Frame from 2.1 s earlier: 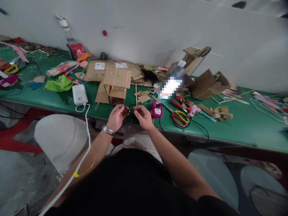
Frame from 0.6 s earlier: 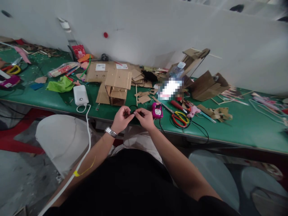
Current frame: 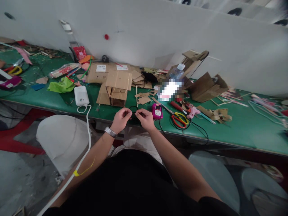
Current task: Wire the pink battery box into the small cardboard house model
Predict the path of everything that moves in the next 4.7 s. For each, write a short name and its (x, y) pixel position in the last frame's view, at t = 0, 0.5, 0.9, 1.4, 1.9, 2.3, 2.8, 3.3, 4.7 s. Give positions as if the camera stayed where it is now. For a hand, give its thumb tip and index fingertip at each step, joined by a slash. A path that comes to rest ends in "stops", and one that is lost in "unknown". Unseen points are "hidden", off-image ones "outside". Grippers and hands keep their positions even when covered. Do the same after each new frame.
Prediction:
thin black wire: (134, 112) (135, 112) (134, 111) (134, 110) (133, 110) (134, 112) (135, 111) (134, 111) (126, 111)
left hand: (133, 112)/(131, 113) (135, 113)/(131, 116) (133, 110)/(131, 111) (132, 109)/(128, 108) (129, 105)/(128, 107) (132, 109)/(131, 109) (135, 112)/(133, 113) (133, 112)/(132, 112) (118, 103)/(117, 106)
right hand: (135, 112)/(136, 115) (139, 112)/(139, 115) (138, 113)/(138, 116) (139, 114)/(138, 116) (139, 113)/(139, 115) (137, 113)/(137, 115) (137, 112)/(137, 115) (136, 112)/(136, 115) (179, 88)/(175, 98)

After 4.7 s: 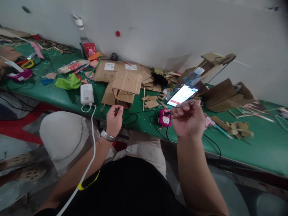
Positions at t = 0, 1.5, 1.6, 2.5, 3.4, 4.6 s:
thin black wire: (131, 117) hidden hidden hidden (135, 123) (131, 117)
left hand: (123, 107)/(122, 109) (100, 98)/(99, 103) (100, 98)/(99, 103) (142, 128)/(139, 140) (134, 126)/(131, 131) (130, 116)/(131, 119)

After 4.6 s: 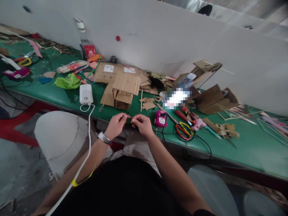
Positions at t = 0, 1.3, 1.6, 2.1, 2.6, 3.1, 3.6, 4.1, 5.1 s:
left hand: (129, 116)/(130, 119) (131, 118)/(130, 119) (128, 116)/(129, 116) (128, 116)/(122, 119) (128, 119)/(126, 119) (130, 120)/(127, 121) (132, 122)/(131, 122) (132, 121)/(128, 117) (129, 119)/(127, 118)

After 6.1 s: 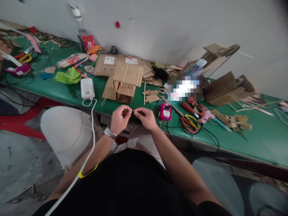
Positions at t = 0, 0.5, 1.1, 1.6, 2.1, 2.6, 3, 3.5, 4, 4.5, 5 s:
right hand: (133, 112)/(133, 112) (132, 114)/(131, 110) (134, 112)/(134, 112) (133, 113)/(133, 112) (132, 115)/(133, 110) (134, 113)/(134, 111) (134, 112)/(139, 112) (134, 112)/(135, 110) stops

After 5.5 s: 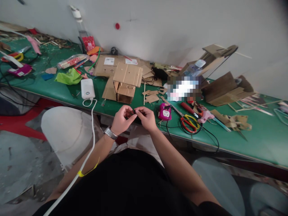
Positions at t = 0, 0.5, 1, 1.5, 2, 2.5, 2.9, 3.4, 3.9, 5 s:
left hand: (136, 114)/(132, 111) (132, 108)/(129, 111) (130, 107)/(127, 110) (129, 106)/(127, 109) (129, 104)/(126, 106) (127, 103)/(125, 106) (128, 103)/(125, 106) (127, 105)/(123, 106) (126, 105)/(123, 106) (128, 108)/(124, 104)

